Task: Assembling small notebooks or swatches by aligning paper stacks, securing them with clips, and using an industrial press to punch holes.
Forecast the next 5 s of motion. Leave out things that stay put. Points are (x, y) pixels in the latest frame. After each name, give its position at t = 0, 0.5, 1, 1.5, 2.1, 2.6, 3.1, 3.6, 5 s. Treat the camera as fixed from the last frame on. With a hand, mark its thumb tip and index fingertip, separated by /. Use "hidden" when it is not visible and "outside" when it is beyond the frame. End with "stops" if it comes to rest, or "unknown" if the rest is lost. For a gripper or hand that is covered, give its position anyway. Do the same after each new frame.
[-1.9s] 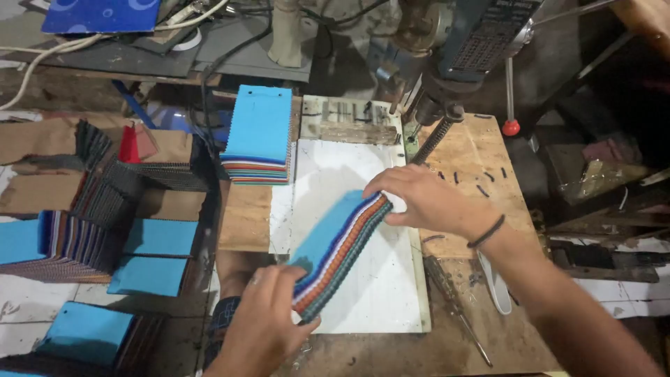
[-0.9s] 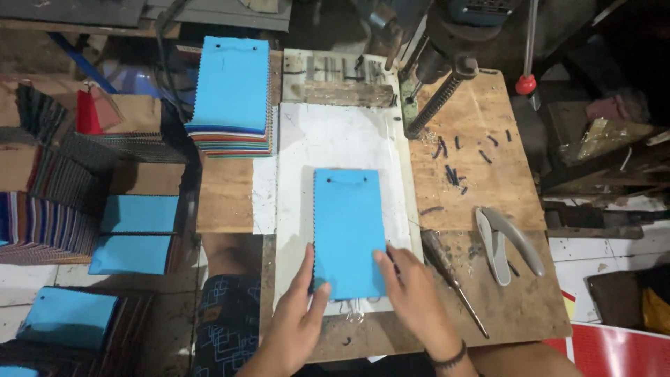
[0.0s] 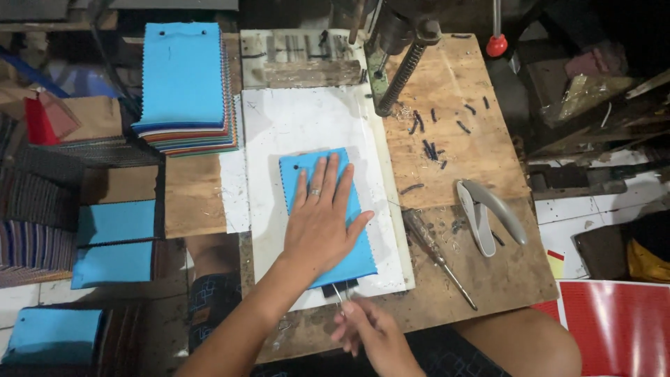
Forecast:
blue-topped swatch stack with punched holes: (329, 218) (326, 220) (320, 225) (317, 232) (302, 222) (144, 39) (151, 48) (164, 51) (186, 50)
black binder clip: (339, 289) (449, 252) stops
left hand: (372, 214)/(350, 165) (404, 372)/(428, 364) (289, 248)/(285, 235) (305, 244)/(289, 238) (281, 228)/(285, 215) (116, 48)/(117, 42) (122, 56)/(134, 59) (139, 62)/(143, 64) (63, 176)/(91, 167)
right hand: (346, 302)/(337, 324) (453, 299)/(446, 265) (359, 231)/(366, 223) (349, 228)/(356, 249) (337, 221)/(342, 205) (130, 36)/(183, 34) (136, 44)/(191, 44) (155, 56)/(208, 53) (19, 98)/outside

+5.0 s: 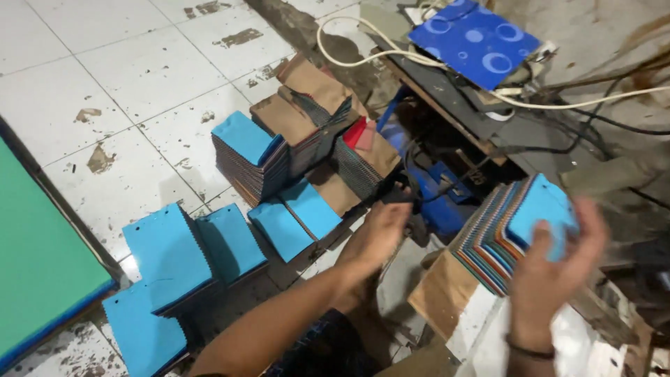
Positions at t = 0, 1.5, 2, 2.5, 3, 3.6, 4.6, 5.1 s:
tan-topped swatch stack: (335, 192) (331, 181) (336, 174) (366, 186) outside outside outside outside
left hand: (405, 207)/(407, 209) (317, 228)/(318, 207) (328, 181)/(336, 196) (332, 197)/(331, 186) outside outside outside outside
right hand: (545, 222)/(584, 202) (345, 196)/(346, 200) (340, 179)/(349, 186) (393, 191)/(404, 189) outside outside outside outside

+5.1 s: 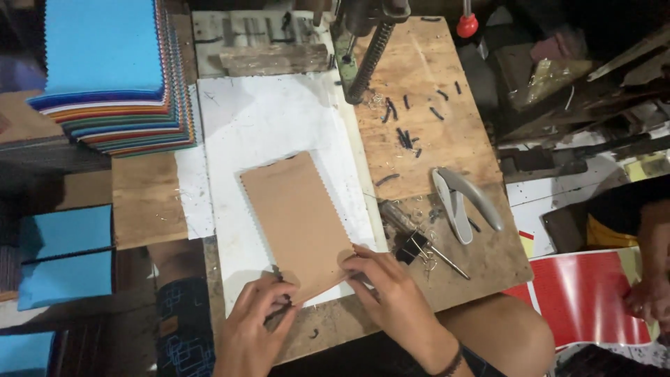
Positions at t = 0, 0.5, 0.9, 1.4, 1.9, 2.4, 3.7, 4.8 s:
tan-topped swatch stack: (298, 226) (302, 227) (296, 233) (297, 238) (283, 236) (275, 231) (288, 244) (291, 205)
grey plier stapler: (463, 201) (442, 208) (317, 195) (306, 189) (296, 202) (294, 200) (289, 206) (446, 201)
left hand: (298, 310)/(296, 293) (294, 308)/(293, 293) (315, 320)/(306, 297) (269, 174)/(270, 170) (256, 187)/(248, 189) (257, 187)/(248, 192) (255, 193)/(252, 203) (232, 182)/(248, 164)
right hand: (350, 283)/(346, 269) (444, 192)/(450, 174) (317, 209)/(320, 178) (303, 201)/(310, 178) (295, 213)/(292, 183) (293, 210)/(292, 184) (288, 220)/(281, 192) (435, 209)/(442, 182)

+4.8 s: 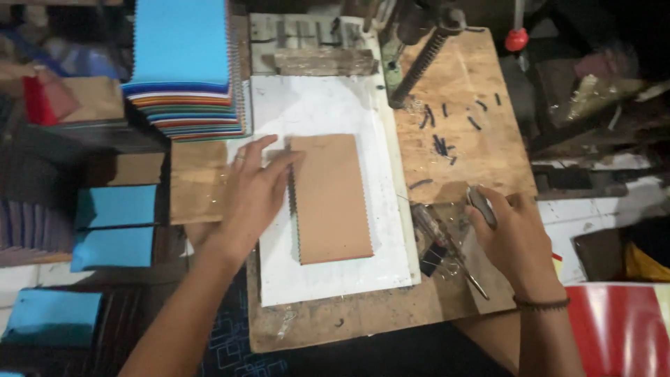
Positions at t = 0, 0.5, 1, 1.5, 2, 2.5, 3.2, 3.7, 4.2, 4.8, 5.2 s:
tan-topped swatch stack: (330, 198) (323, 199) (302, 218) (280, 223) stops
grey plier stapler: (483, 207) (470, 232) stops
blue-topped swatch stack without holes: (113, 248) (113, 248) (113, 248) (113, 248) (113, 248) (133, 248) (112, 248) (40, 257) outside (328, 230) (340, 202)
left hand: (280, 171)/(297, 155) (305, 271)/(304, 254) (306, 275)/(309, 266) (150, 289)/(151, 275) (121, 237)/(106, 241) (92, 254)/(83, 252) (87, 251)/(90, 246) (20, 257)/(34, 248) outside (309, 165)/(302, 162) (339, 133)/(328, 128)
right hand: (471, 214)/(481, 189) (347, 261)/(351, 255) (348, 265)/(340, 259) (261, 254)/(257, 242) (126, 252)/(133, 241) (145, 244)/(150, 239) (146, 235)/(151, 228) (134, 241)/(118, 203) outside/(66, 315) (348, 241)/(355, 222) (351, 208)/(366, 196)

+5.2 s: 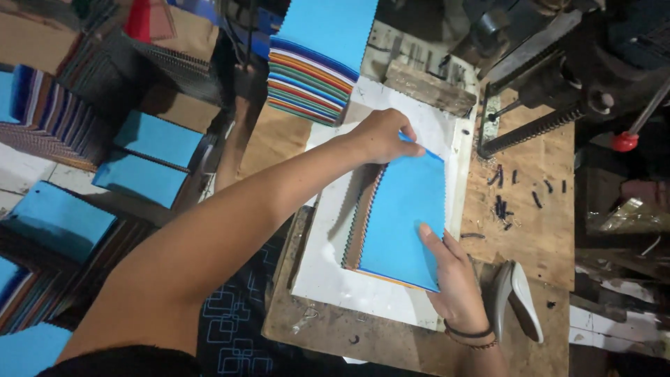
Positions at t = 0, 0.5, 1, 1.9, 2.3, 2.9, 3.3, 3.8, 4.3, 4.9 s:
blue-topped swatch stack without holes: (403, 218) (395, 215) (396, 211) (398, 207) (395, 205) (393, 205) (393, 206) (394, 206) (401, 206) (402, 208)
left hand: (426, 154)/(412, 145) (419, 152)/(408, 141) (418, 148)/(406, 140) (377, 318)/(377, 275) (382, 312)/(380, 272) (379, 312)/(379, 274) (375, 307)/(375, 271) (364, 309)/(363, 273) (354, 280)/(361, 263) (363, 267)/(341, 225)
right hand: (424, 227)/(427, 222) (416, 227)/(434, 230) (415, 233)/(444, 259) (452, 255)/(426, 255) (417, 286)/(413, 277) (412, 291)/(413, 280) (410, 293)/(414, 285) (408, 292)/(417, 266) (406, 292)/(419, 271) (425, 286)/(438, 257)

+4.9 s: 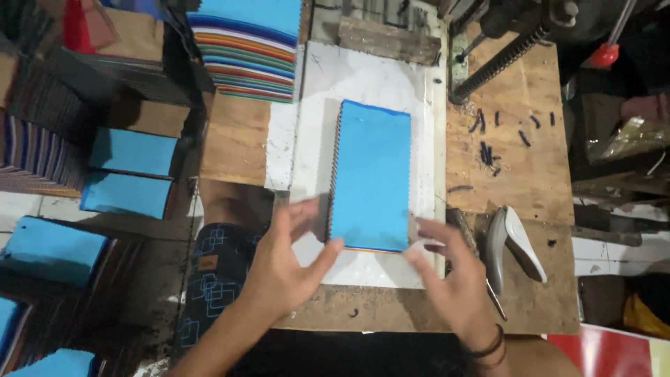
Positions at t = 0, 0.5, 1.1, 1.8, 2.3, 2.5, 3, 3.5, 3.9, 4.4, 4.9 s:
left hand: (340, 244)/(313, 206) (365, 143)/(339, 108) (364, 147)/(331, 109) (324, 242)/(312, 191) (321, 247)/(320, 201) (314, 271)/(315, 252) (329, 279)/(335, 257) (332, 279)/(340, 251) (333, 277)/(341, 252) (333, 280)/(337, 260) (336, 267)/(336, 240)
right hand: (408, 252)/(419, 220) (415, 153)/(423, 128) (414, 155)/(426, 131) (424, 217)/(425, 178) (416, 224)/(422, 186) (375, 268)/(379, 237) (369, 257)/(366, 235) (366, 258)/(366, 236) (370, 254)/(367, 236) (375, 237)/(372, 216) (376, 228)/(378, 210)

